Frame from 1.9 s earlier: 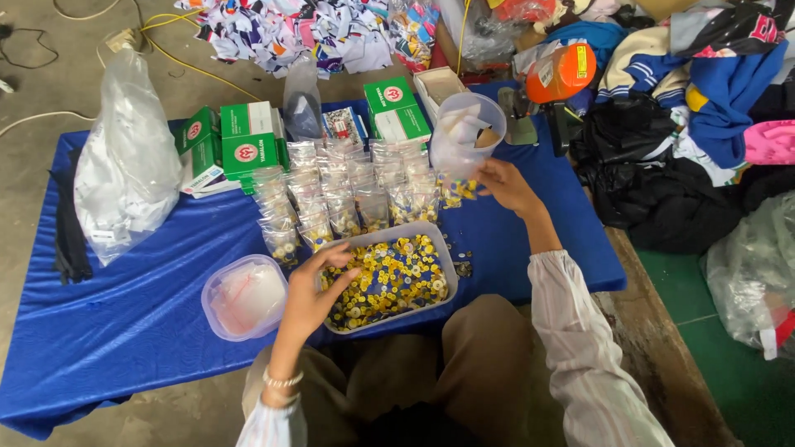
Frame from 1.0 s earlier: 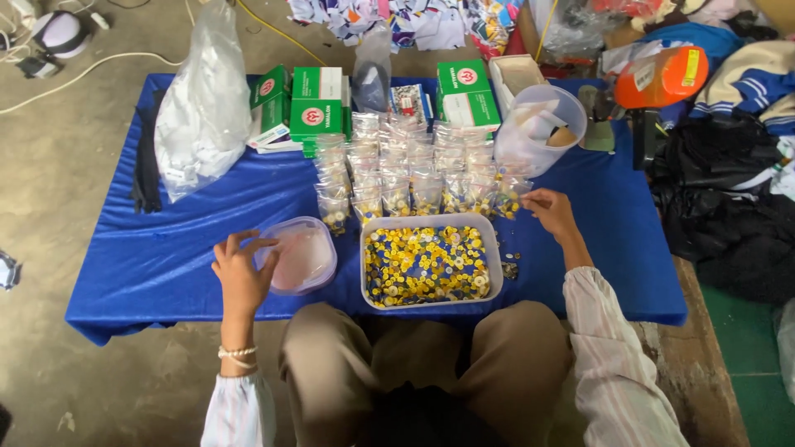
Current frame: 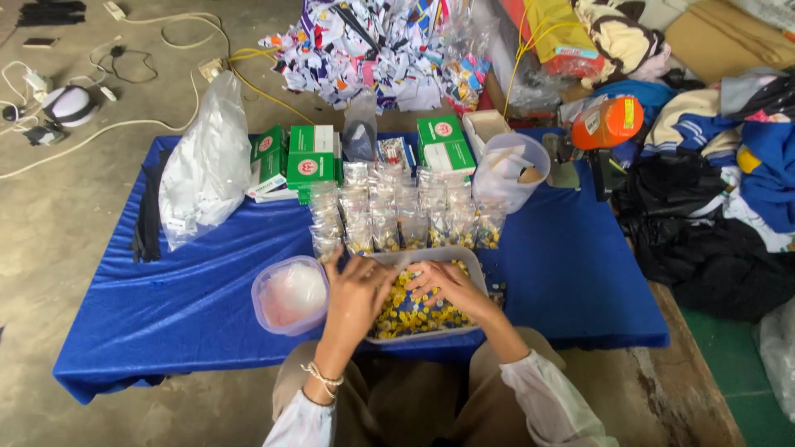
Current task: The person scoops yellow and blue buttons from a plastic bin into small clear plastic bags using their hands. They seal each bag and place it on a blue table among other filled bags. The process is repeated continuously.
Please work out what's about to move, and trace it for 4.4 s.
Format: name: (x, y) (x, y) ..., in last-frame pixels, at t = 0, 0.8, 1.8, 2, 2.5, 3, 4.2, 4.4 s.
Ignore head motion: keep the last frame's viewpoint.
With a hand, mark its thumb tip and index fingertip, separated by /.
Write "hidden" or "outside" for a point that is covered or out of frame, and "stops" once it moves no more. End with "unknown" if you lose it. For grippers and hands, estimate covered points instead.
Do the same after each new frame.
small clear zip bag: (395, 264) (409, 269) (405, 253) (401, 258) (408, 264) (405, 277) (412, 263) (413, 268)
left hand: (394, 274)/(395, 278) (399, 266)/(405, 275) (394, 269)/(401, 270) (399, 270)/(394, 277) (416, 286)/(404, 278) (393, 288)/(400, 267) (385, 252)/(386, 260) (415, 269)/(399, 247)
right hand: (423, 263)/(405, 269) (423, 274)/(415, 276) (418, 263)/(415, 266) (412, 264)/(413, 261) (412, 269)/(413, 263) (412, 284)/(416, 272) (431, 263)/(431, 257) (427, 267)/(429, 266)

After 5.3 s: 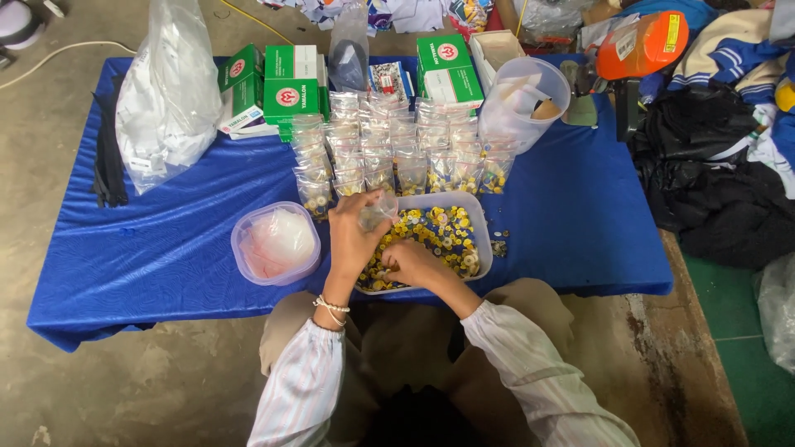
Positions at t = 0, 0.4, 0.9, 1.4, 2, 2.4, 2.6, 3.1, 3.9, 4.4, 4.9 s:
small clear zip bag: (379, 212) (394, 219) (410, 226) (415, 231) (413, 229) (411, 236) (406, 227) (394, 217) (412, 237) stops
left hand: (391, 222)/(381, 192) (399, 230)/(394, 204) (407, 238)/(406, 218) (417, 240)/(411, 224) (417, 239)/(418, 220) (427, 243)/(421, 220) (421, 235)/(413, 218) (406, 226)/(395, 199) (423, 250)/(416, 229) stops
right hand: (381, 276)/(392, 272) (417, 231)/(416, 225) (421, 237)/(419, 218) (421, 221)/(423, 214) (412, 230)/(415, 225) (414, 234)/(421, 224) (423, 216)/(425, 206) (416, 268)/(440, 267) (434, 234)/(430, 225) (428, 229)/(424, 224) (435, 229)/(425, 220)

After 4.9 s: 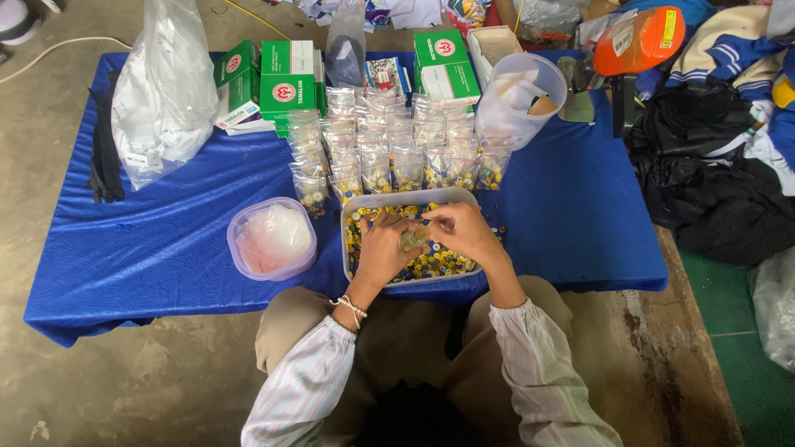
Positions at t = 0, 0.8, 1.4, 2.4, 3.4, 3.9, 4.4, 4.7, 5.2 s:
small clear zip bag: (411, 235) (390, 216) (388, 216) (403, 233) (390, 221) (384, 213) (388, 215) (395, 225) (405, 234)
left hand: (421, 246)/(414, 227) (401, 221)/(390, 206) (401, 221)/(387, 199) (416, 240)/(410, 221) (414, 221)/(401, 208) (402, 211)/(388, 191) (405, 222)/(391, 196) (412, 235)/(404, 210) (417, 241)/(415, 218)
right hand: (430, 223)/(421, 213) (427, 222)/(425, 225) (410, 261)/(412, 259) (420, 232)/(421, 224) (433, 208)/(425, 201) (405, 263)/(425, 262) (408, 260)/(409, 260) (436, 224)/(431, 216) (423, 233)/(419, 219)

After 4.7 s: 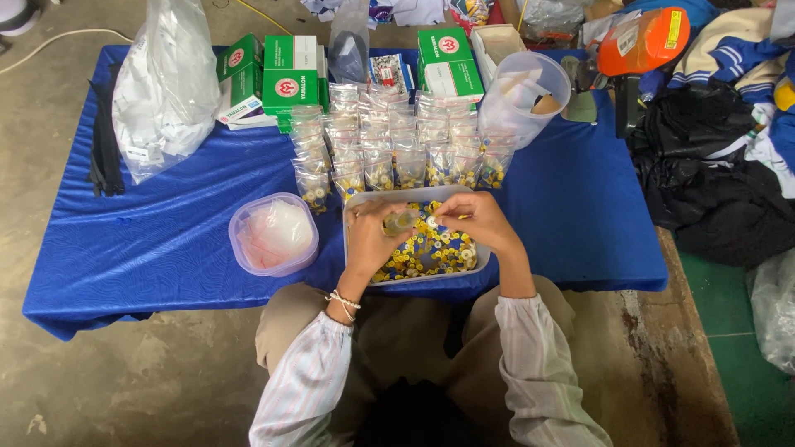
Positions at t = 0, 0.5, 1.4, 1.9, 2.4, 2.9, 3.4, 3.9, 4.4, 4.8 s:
small clear zip bag: (397, 221) (408, 230) (409, 231) (395, 214) (396, 216) (407, 230) (408, 233) (409, 233) (406, 218) (397, 212)
left hand: (415, 232)/(407, 206) (420, 238)/(417, 215) (421, 239)/(418, 218) (416, 218)/(400, 197) (411, 221)/(401, 197) (416, 237)/(413, 217) (421, 241)/(417, 220) (422, 240)/(417, 220) (420, 223)/(414, 194) (419, 220)/(405, 193)
right hand: (439, 221)/(434, 213) (426, 230)/(422, 215) (429, 217)/(423, 212) (433, 233)/(438, 219) (421, 239)/(425, 233) (422, 230)/(418, 221) (417, 227)/(418, 216) (431, 221)/(421, 209) (437, 225)/(425, 201) (431, 229)/(430, 218)

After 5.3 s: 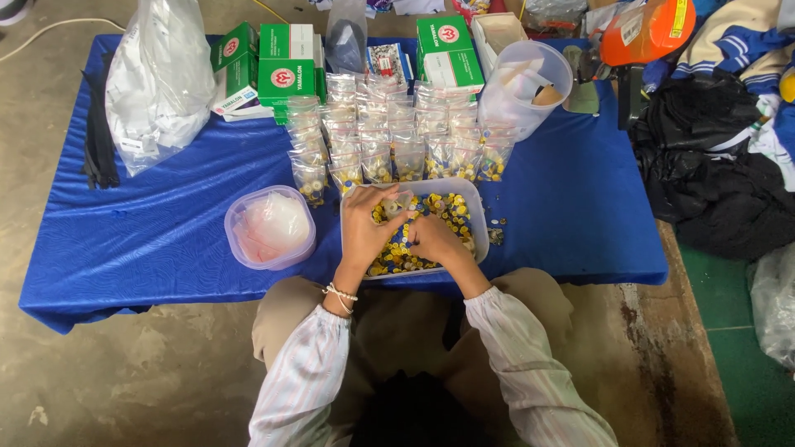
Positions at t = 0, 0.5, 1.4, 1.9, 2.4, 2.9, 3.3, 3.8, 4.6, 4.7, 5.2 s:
small clear zip bag: (391, 207) (394, 209) (405, 216) (408, 212) (414, 181) (413, 185) (413, 192) (414, 189) (411, 194) stops
left hand: (409, 210)/(398, 183) (409, 214)/(399, 187) (416, 224)/(412, 198) (420, 219)/(415, 192) (403, 181)/(398, 153) (407, 187)/(411, 179) (419, 208)/(417, 203) (415, 203)/(426, 196) (421, 219)/(415, 208) (423, 220)/(410, 221) (418, 222)/(416, 206)
right hand: (409, 247)/(410, 240) (425, 224)/(424, 213) (422, 215)/(417, 199) (428, 197)/(424, 187) (408, 223)/(415, 207) (420, 187)/(421, 190) (425, 189)/(424, 184) (419, 195)/(424, 193) stops

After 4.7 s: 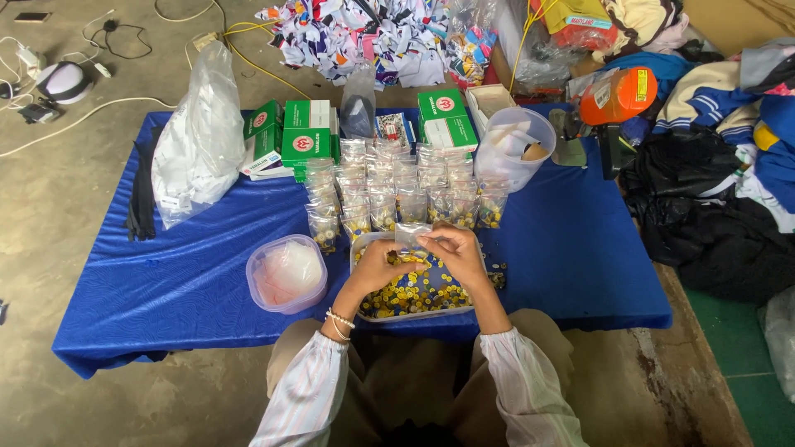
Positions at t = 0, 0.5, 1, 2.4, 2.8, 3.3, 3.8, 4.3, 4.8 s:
small clear zip bag: (412, 242) (411, 242) (414, 235) (408, 229) (407, 229) (412, 227) (494, 210) stops
left hand: (425, 265)/(412, 267) (420, 267)/(419, 253) (424, 248)/(422, 251) (409, 250)/(401, 240) (409, 254)/(399, 243) (402, 239)/(407, 233) (387, 226)/(390, 211) (278, 263)/(282, 254) (306, 286)/(284, 264)
right hand: (417, 239)/(419, 241) (417, 240)/(418, 241) (416, 240)/(417, 240) (420, 238)/(425, 240) (419, 238)/(422, 241) (422, 236)/(422, 234) (505, 208)/(502, 210) (520, 210)/(525, 203) (421, 255)/(412, 245)

